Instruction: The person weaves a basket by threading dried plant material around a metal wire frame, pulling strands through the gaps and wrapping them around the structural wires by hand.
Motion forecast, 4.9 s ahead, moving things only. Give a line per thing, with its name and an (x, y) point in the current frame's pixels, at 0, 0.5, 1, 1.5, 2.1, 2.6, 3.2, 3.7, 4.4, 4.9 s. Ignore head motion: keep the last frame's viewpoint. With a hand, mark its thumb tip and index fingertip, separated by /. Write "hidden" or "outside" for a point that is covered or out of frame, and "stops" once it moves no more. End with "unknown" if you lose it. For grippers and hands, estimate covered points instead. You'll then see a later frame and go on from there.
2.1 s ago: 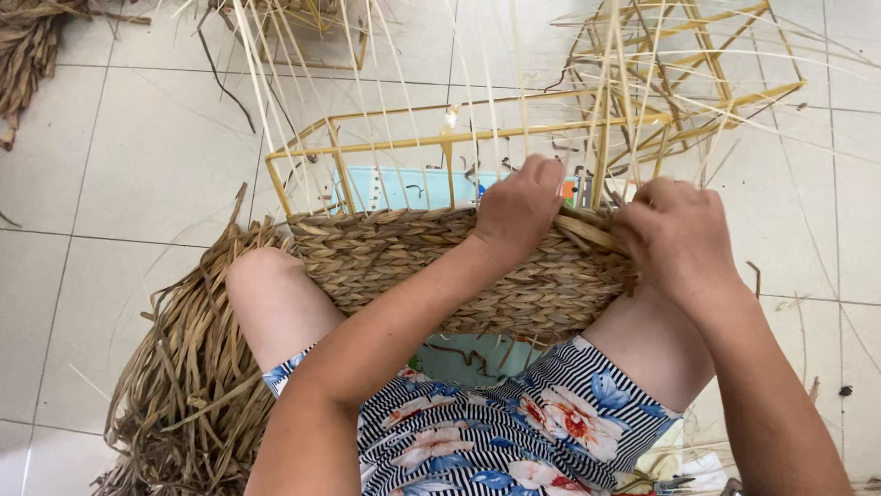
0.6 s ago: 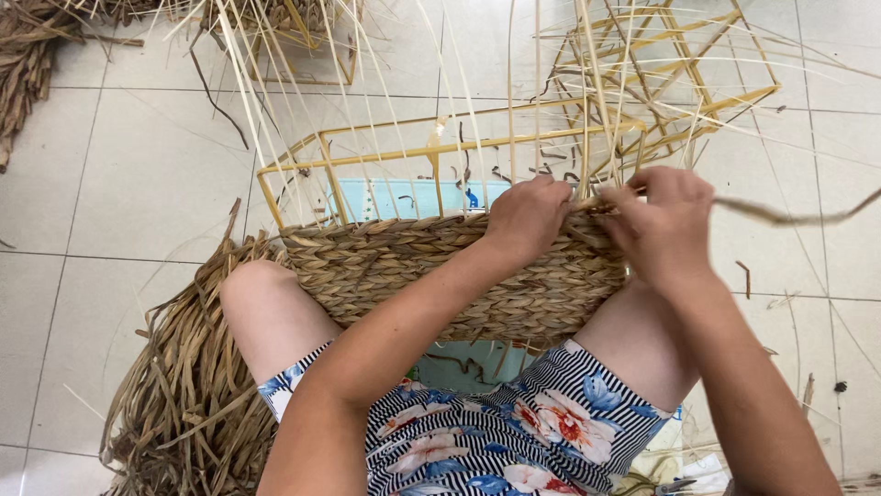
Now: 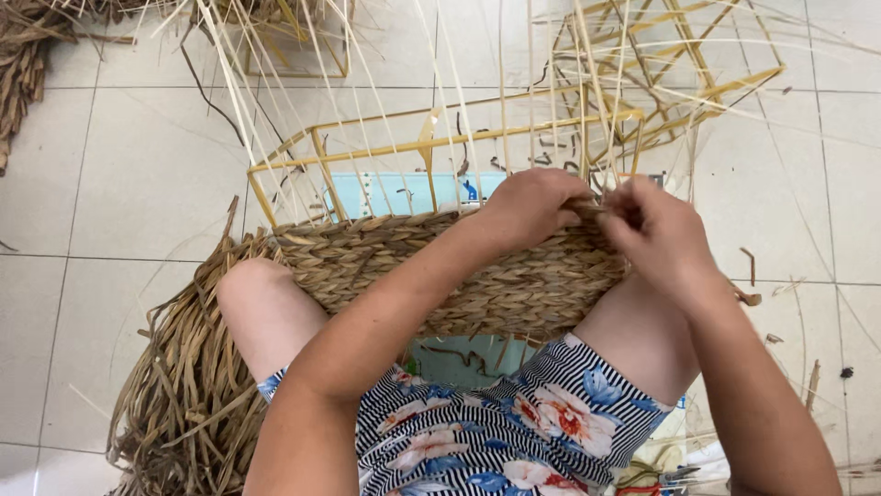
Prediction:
partly woven basket on yellow wire frame: (434, 251) (431, 255) (434, 257) (450, 247) (468, 235) (467, 234) (434, 245) (434, 245) (431, 260) (427, 258)
dried plant strand: (606, 214) (605, 230) (629, 280) (544, 318) (544, 318) (544, 318) (544, 318) (544, 318) (700, 359) (676, 325)
dried plant strand: hidden hidden hidden hidden (200, 353) (43, 372) (387, 297) (522, 255) (608, 256) (495, 280)
left hand: (574, 219)/(582, 206) (570, 198)/(566, 189) (558, 214)/(566, 205) (437, 210)/(436, 179) (215, 353)/(218, 355) (56, 386)/(71, 388) (268, 304)/(272, 300) (366, 275)/(361, 267) (603, 257)/(597, 250) (565, 227)/(563, 221)
right hand: (612, 225)/(617, 212) (586, 225)/(599, 215) (642, 207)/(653, 186) unknown

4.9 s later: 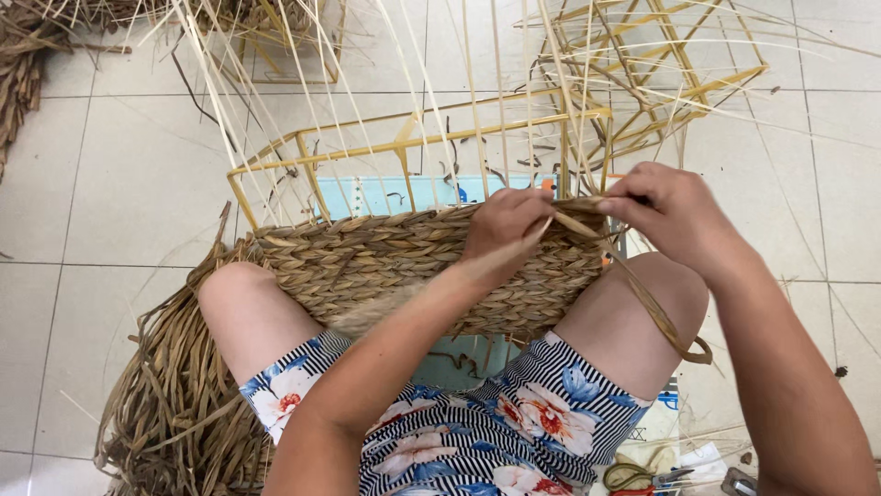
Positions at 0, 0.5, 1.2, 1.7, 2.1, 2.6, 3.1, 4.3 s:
dried plant strand: (650, 303) (646, 329) (591, 203) (647, 219) (613, 227) (605, 229) (630, 222) (616, 237)
dried plant strand: (482, 269) (569, 206) (688, 170) (712, 176) (612, 200) (609, 203) (733, 164) (711, 213)
left hand: (550, 214)/(548, 208) (554, 190)/(547, 175) (576, 200)/(571, 190) (575, 194)/(567, 186) (579, 198)/(580, 197) (587, 187)/(583, 180) (598, 202)/(594, 197) (596, 199)/(593, 188)
right hand: (603, 204)/(606, 198) (575, 219)/(579, 208) (607, 202)/(606, 197) (675, 187)/(639, 208) (649, 197)/(665, 161) (612, 235)/(625, 221) (749, 168)/(795, 137) (639, 196)/(636, 177)

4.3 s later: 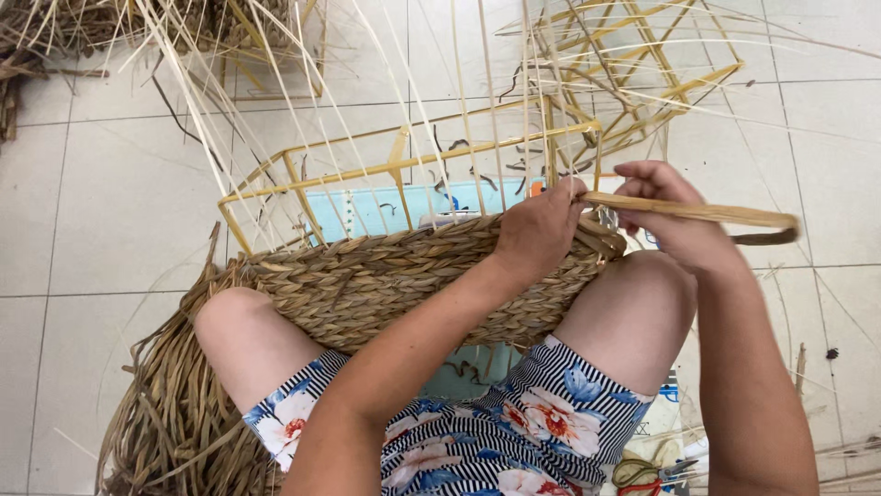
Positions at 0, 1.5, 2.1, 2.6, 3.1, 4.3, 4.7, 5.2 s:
dried plant strand: (695, 212) (576, 123) (613, 128) (677, 121) (714, 217) (668, 275) (691, 215) (698, 235)
left hand: (583, 204)/(579, 193) (582, 201)/(578, 199) (577, 201)/(577, 199) (575, 200)/(573, 199) (601, 162)/(586, 158) (590, 210)/(589, 199) (579, 209)/(581, 196) (584, 210)/(578, 201)
right hand: (624, 198)/(620, 179) (609, 167)/(601, 167) (664, 123)/(676, 134) (774, 122)/(765, 121) outside/(874, 205) (596, 243)/(600, 232) (619, 205)/(615, 201) (612, 233)/(611, 228)

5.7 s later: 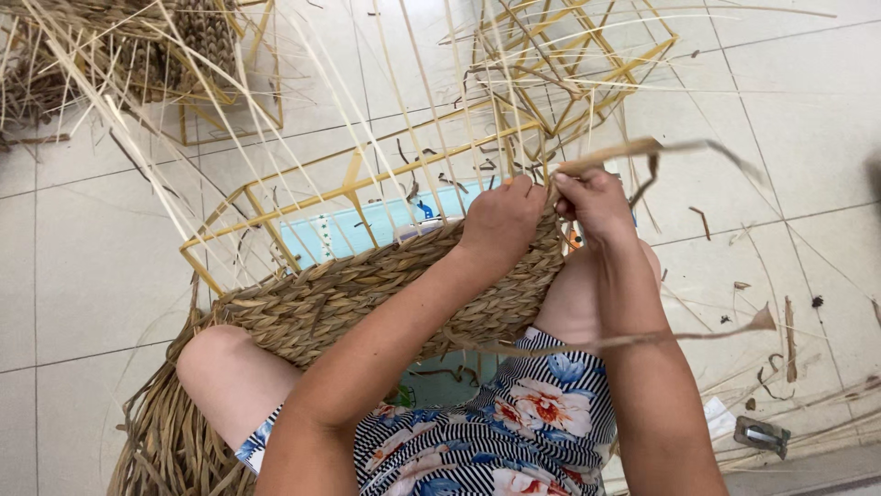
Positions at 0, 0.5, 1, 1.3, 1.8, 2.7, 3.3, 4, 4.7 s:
partly woven basket on yellow wire frame: (385, 273) (384, 279) (391, 282) (390, 286) stops
dried plant strand: (619, 150) (595, 114) (540, 154) (553, 156) (547, 185) (485, 211) (427, 295) (437, 178) (405, 229)
left hand: (528, 209)/(533, 201) (538, 173)/(515, 159) (546, 219)/(529, 200) (553, 212)/(526, 197) (556, 220)/(527, 202) (534, 226)/(536, 205) (509, 205)/(511, 199) (507, 199)/(508, 187) (313, 188)/(255, 170)
right hand: (563, 174)/(557, 174) (563, 152)/(547, 181) (543, 182)/(555, 190) (553, 190)/(560, 184) (561, 179)/(574, 144) (420, 341)/(413, 278) (430, 406)/(413, 402) (535, 201)/(538, 193) (520, 212)/(510, 200)

